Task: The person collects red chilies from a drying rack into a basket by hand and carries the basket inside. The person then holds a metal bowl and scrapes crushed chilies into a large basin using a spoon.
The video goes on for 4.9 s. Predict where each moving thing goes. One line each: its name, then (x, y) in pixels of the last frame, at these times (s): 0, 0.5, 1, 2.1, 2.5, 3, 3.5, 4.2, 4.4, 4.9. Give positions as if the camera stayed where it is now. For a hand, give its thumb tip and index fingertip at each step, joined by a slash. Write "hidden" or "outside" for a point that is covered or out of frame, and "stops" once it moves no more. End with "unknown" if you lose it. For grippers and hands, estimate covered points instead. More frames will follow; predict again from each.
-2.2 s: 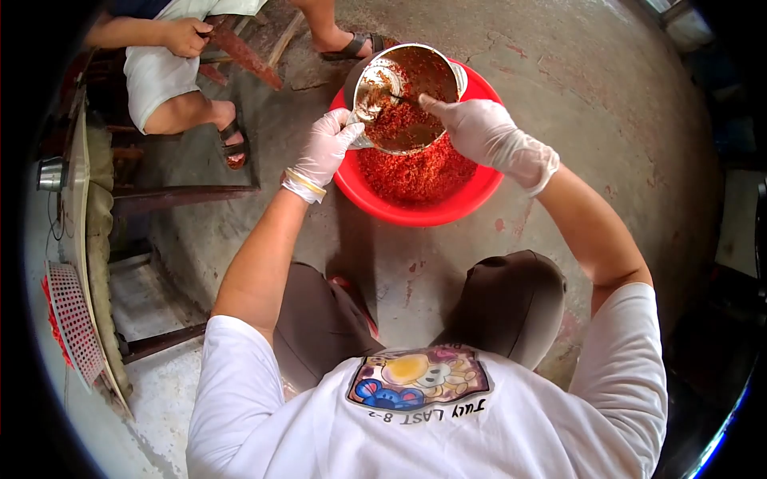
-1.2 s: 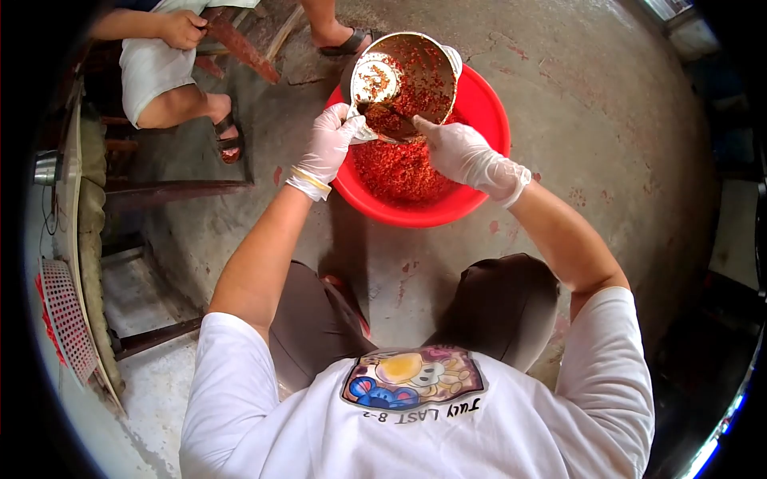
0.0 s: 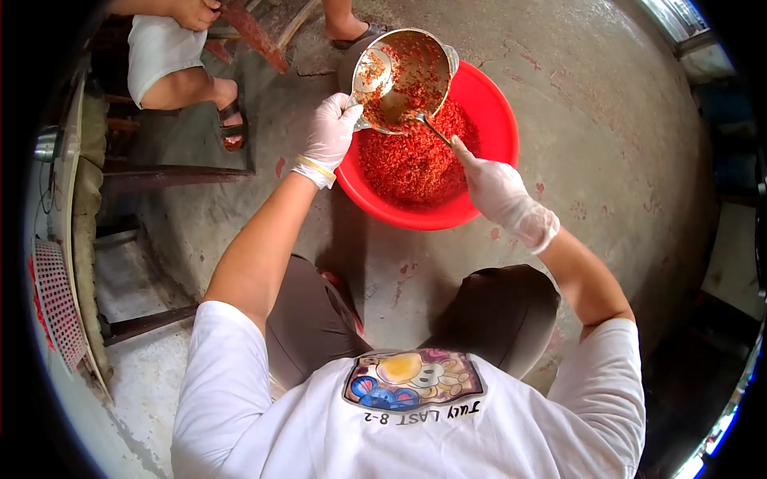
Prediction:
metal pot with two handles: (401, 81) (398, 81) (386, 84) (389, 96) (388, 96) (388, 99) (400, 106) (410, 110) (410, 113) (409, 104)
metal spoon: (431, 127) (417, 97) (451, 133) (405, 99) (406, 112) (445, 117) (432, 125) (404, 98) (411, 93) (429, 84)
left hand: (358, 108)/(360, 111) (358, 107)/(356, 113) (352, 104)/(347, 113) (347, 110)/(341, 117) (346, 109)/(343, 116) (350, 113)/(347, 116) (356, 114)/(354, 121) (367, 119)/(369, 121) (364, 121)/(366, 123) (354, 116)/(359, 118)
right hand: (474, 178)/(457, 140) (459, 135)/(435, 103) (501, 179)/(479, 144) (442, 111)/(425, 99) (447, 131)/(429, 114) (481, 135)/(463, 118) (468, 141)/(451, 126) (458, 130)/(434, 106) (465, 125)/(442, 100) (459, 119)/(448, 97)

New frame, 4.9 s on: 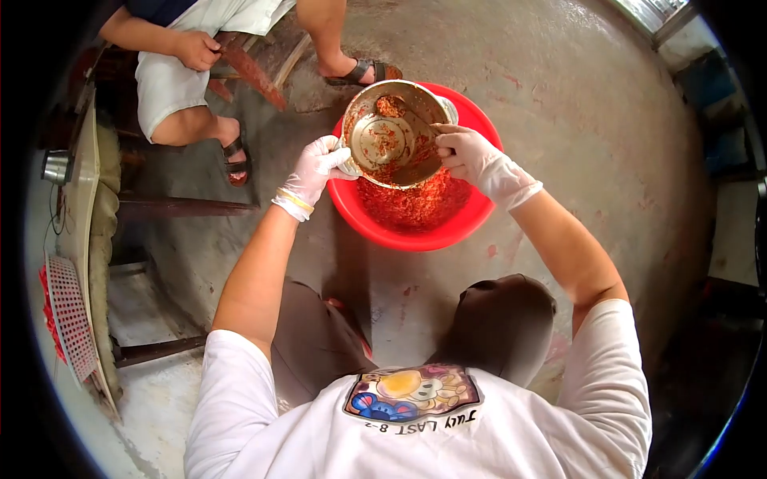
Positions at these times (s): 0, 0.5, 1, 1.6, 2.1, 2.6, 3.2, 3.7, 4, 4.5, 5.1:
metal pot with two handles: (395, 134) (397, 124) (392, 121) (391, 108) (380, 98) (390, 102) (395, 108) (400, 109) (400, 113) (400, 114) (396, 119)
metal spoon: (411, 114) (405, 104) (400, 122) (388, 142) (407, 146) (404, 138) (412, 118) (391, 110) (395, 125) (415, 102) (425, 129)
left hand: (347, 148)/(352, 150) (343, 148)/(346, 146) (340, 145)/(343, 144) (340, 140)/(341, 140) (330, 134)/(336, 129) (341, 135)/(342, 136) (345, 139)/(342, 143) (353, 141)/(350, 143) stops
right hand: (440, 143)/(430, 124) (429, 137)/(420, 124) (434, 146)/(419, 134) (438, 187)/(417, 155) (457, 188)/(437, 154) (447, 176)/(428, 144) (439, 149)/(430, 131) (420, 150)/(413, 124) (433, 165)/(420, 132) (458, 145)/(437, 113) (471, 160)/(448, 133)

